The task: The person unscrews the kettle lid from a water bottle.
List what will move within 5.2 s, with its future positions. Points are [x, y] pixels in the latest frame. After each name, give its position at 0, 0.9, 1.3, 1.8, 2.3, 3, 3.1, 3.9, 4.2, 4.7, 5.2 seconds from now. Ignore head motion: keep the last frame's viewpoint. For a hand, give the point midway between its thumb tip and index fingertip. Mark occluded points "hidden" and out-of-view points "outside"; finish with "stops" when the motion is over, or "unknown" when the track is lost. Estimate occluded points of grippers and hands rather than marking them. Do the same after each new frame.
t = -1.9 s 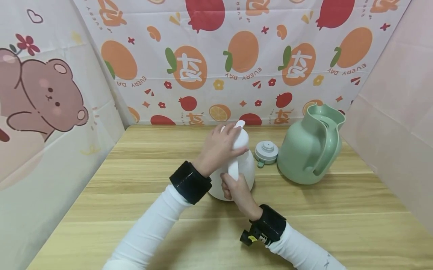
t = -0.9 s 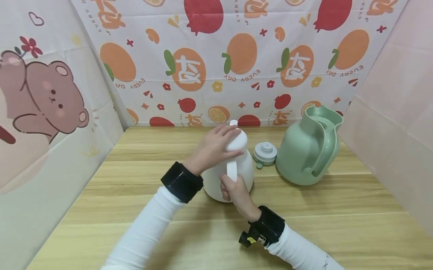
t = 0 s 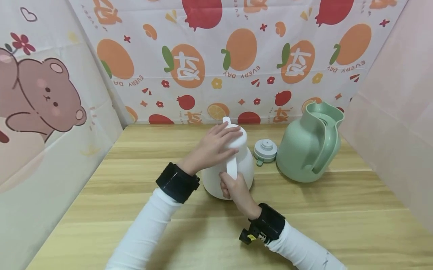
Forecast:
left hand: [229, 142] [231, 140] [225, 142] [230, 140] [219, 143] [222, 143] [218, 142] [219, 144] [216, 143] stops

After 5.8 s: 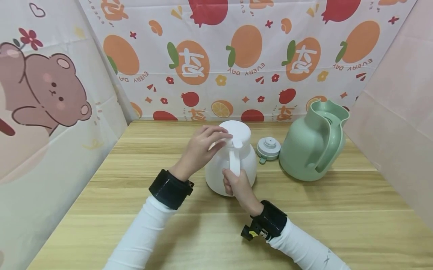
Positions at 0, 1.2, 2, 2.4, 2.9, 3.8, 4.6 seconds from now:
white kettle lid: [235, 133] [237, 132] [196, 127] [184, 154] [187, 164] hidden [187, 167]
left hand: [217, 141] [237, 131] [177, 111] [162, 143] [164, 155] unknown

